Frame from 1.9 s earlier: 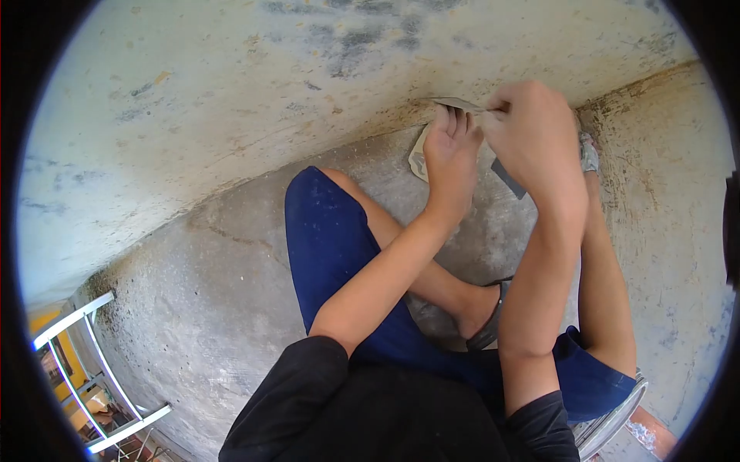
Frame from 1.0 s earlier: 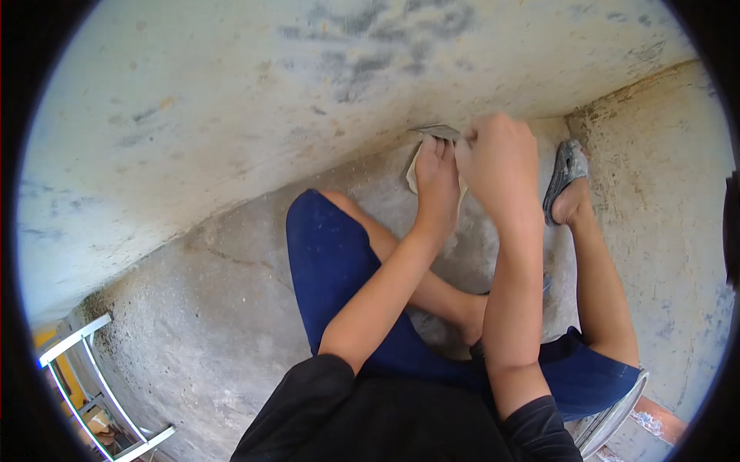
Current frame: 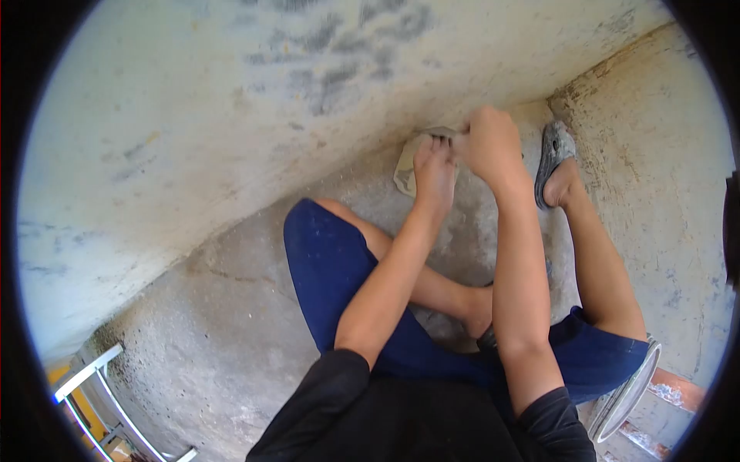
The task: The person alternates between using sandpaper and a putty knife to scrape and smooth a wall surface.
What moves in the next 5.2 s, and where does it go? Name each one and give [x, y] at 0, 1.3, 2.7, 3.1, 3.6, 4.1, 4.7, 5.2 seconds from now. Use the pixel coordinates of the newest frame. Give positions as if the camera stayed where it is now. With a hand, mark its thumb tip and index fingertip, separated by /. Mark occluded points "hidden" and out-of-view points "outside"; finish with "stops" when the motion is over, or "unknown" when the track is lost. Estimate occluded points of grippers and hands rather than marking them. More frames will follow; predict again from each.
putty knife with cream handle: [452, 134] [408, 148] [411, 142] [415, 141] [427, 138] [427, 137] [435, 135] [400, 146]
left hand: [457, 145]/[453, 119] [395, 178]/[385, 188] [393, 176]/[383, 189] [403, 167]/[391, 182] [416, 170]/[405, 185] [416, 168]/[405, 185] [426, 164]/[416, 181] [390, 180]/[381, 190]
right hand: [467, 139]/[472, 138] [395, 152]/[392, 156] [401, 148]/[397, 154] [405, 143]/[404, 150] [415, 139]/[414, 149] [416, 137]/[417, 147] [426, 139]/[423, 146] [386, 149]/[383, 161]

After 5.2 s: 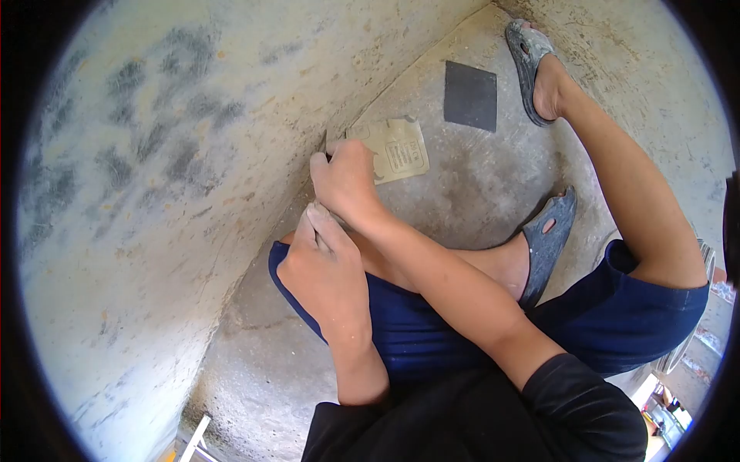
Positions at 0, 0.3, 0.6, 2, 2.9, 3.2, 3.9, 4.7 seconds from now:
putty knife with cream handle: [327, 150] [327, 149] [321, 152] [359, 177] [399, 161] [393, 160] [383, 123] [382, 130]
beige printed sandpaper sheet: [390, 150] [390, 150] [390, 150] [390, 150] [357, 164] [390, 191] [350, 243] [350, 243]
left hand: [320, 211]/[323, 218] [319, 215]/[321, 224] [317, 219]/[328, 234] [379, 188]/[350, 173] [347, 158]/[338, 153] [382, 176]/[376, 173] [357, 119]/[360, 123] [364, 132]/[366, 144]
right hand: [321, 156]/[326, 169] [319, 154]/[326, 168] [320, 156]/[328, 166] [337, 139]/[346, 153] [392, 139]/[386, 151] [381, 136]/[371, 148] [371, 115]/[368, 125] [371, 123]/[371, 130]

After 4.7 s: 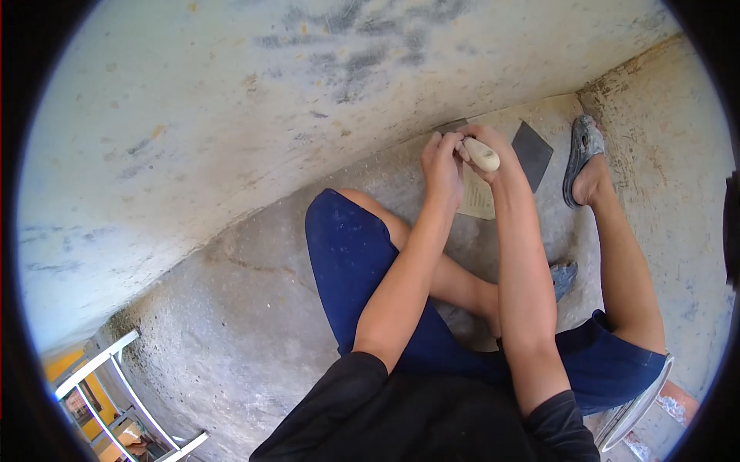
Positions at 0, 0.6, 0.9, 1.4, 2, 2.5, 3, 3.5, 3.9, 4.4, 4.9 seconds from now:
putty knife with cream handle: [468, 146] [463, 148] [461, 149] [454, 151] [444, 152] [429, 157] [443, 157] [438, 153] stops
left hand: [458, 139]/[456, 149] [452, 131]/[450, 140] [451, 142]/[448, 153] [445, 138]/[442, 151] [432, 150]/[430, 166] [420, 147]/[417, 157] [430, 141]/[429, 152] [423, 137]/[422, 148] [418, 142]/[418, 154] [425, 138]/[422, 154] [421, 148]/[418, 164]
right hand: [460, 136]/[455, 142] [460, 141]/[459, 139] [451, 135]/[445, 142] [448, 147]/[442, 139] [434, 137]/[432, 146] [419, 137]/[414, 145] [436, 139]/[432, 151] [427, 134]/[419, 131] [420, 138]/[418, 145] [426, 137]/[422, 144] [425, 140]/[422, 151]

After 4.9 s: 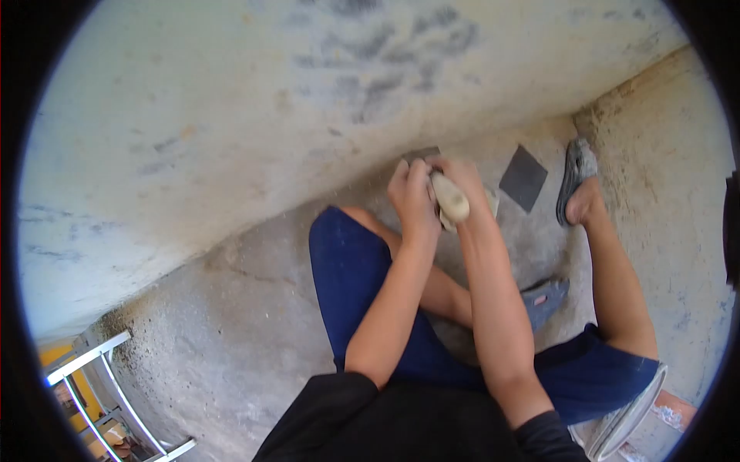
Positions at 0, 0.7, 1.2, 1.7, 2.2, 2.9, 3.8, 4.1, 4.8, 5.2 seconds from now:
putty knife with cream handle: [436, 177] [440, 163] [461, 173] [457, 164] [461, 161] [454, 162] [443, 202] [436, 167] [426, 162] [427, 161]
left hand: [425, 168]/[422, 183] [420, 151]/[421, 163] [450, 157]/[448, 166] [443, 150]/[442, 161] [449, 149]/[445, 162] [437, 153]/[437, 163] [435, 166]/[436, 167] [433, 160]/[428, 155] [421, 154]/[419, 150] [424, 154]/[421, 149]
right hand: [429, 161]/[424, 172] [425, 158]/[420, 158] [454, 161]/[449, 161] [447, 165]/[446, 157] [459, 161]/[451, 154] [439, 158]/[433, 158] [438, 182]/[428, 196] [435, 174]/[418, 186] [423, 167]/[412, 190] [423, 167]/[410, 185]

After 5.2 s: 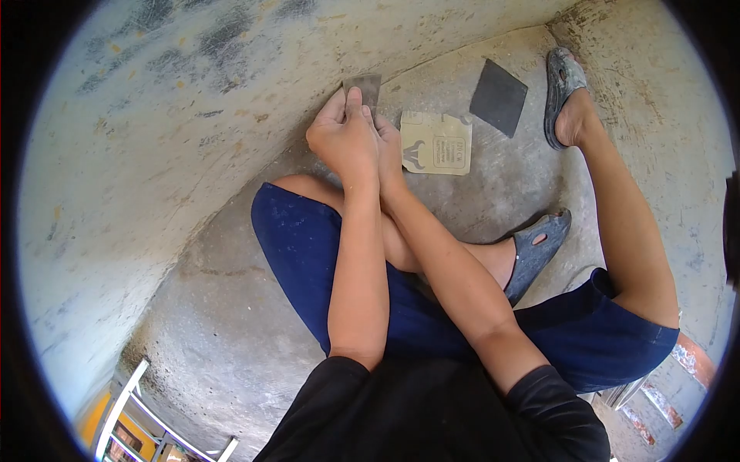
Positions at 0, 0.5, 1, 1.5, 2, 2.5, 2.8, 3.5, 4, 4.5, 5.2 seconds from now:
putty knife with cream handle: [365, 99] [368, 98] [359, 102] [362, 98] [382, 59] [364, 92] [362, 91] [363, 87] [380, 86] [372, 99] [368, 97]
left hand: [356, 92]/[354, 87] [357, 91]/[355, 88] [348, 96]/[345, 94] [347, 94]/[348, 95] [370, 62]/[364, 69] [354, 90]/[351, 95] [357, 86]/[353, 95] [354, 85]/[351, 93] [373, 82]/[370, 91] [358, 133]/[354, 143] [330, 134]/[329, 154]
right hand: [363, 107]/[354, 133] [367, 107]/[355, 130] [356, 113]/[353, 138] [357, 110]/[354, 137] [377, 75]/[365, 103] [364, 103]/[351, 131] [360, 102]/[349, 130] [361, 101]/[354, 130] [378, 99]/[365, 113] [359, 106]/[368, 93] [347, 115]/[365, 91]

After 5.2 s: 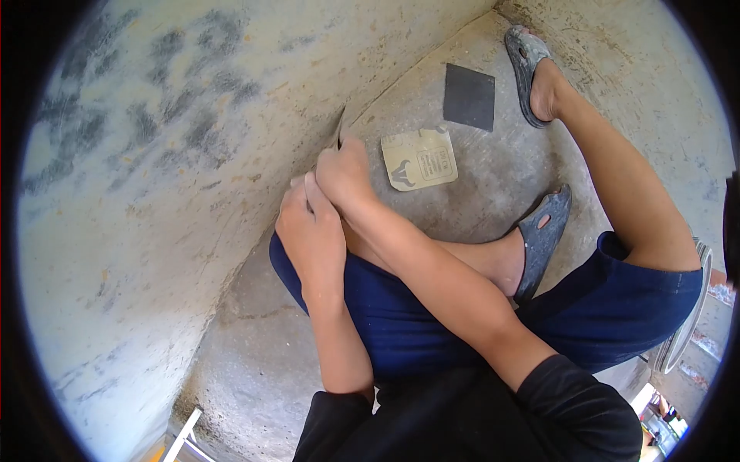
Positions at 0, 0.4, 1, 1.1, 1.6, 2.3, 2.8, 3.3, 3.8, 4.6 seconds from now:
putty knife with cream handle: [338, 137] [335, 140] [336, 135] [338, 135] [338, 135] [346, 131] [341, 130] [364, 115] [368, 109] [384, 87]
left hand: [308, 179]/[316, 195] [302, 185]/[311, 203] [308, 175]/[317, 193] [310, 178]/[321, 195] [309, 179]/[320, 193] [327, 170]/[333, 184] [315, 171]/[326, 187] [344, 148]/[351, 165] [345, 138]/[352, 158] [363, 121]/[370, 144]
right hand: [327, 157]/[340, 131] [328, 158]/[326, 135] [331, 148]/[329, 131] [332, 150]/[330, 132] [330, 148]/[334, 129] [339, 145]/[339, 129] [334, 145]/[334, 132] [353, 124]/[360, 104] [356, 117]/[367, 99] [374, 100]/[377, 88]

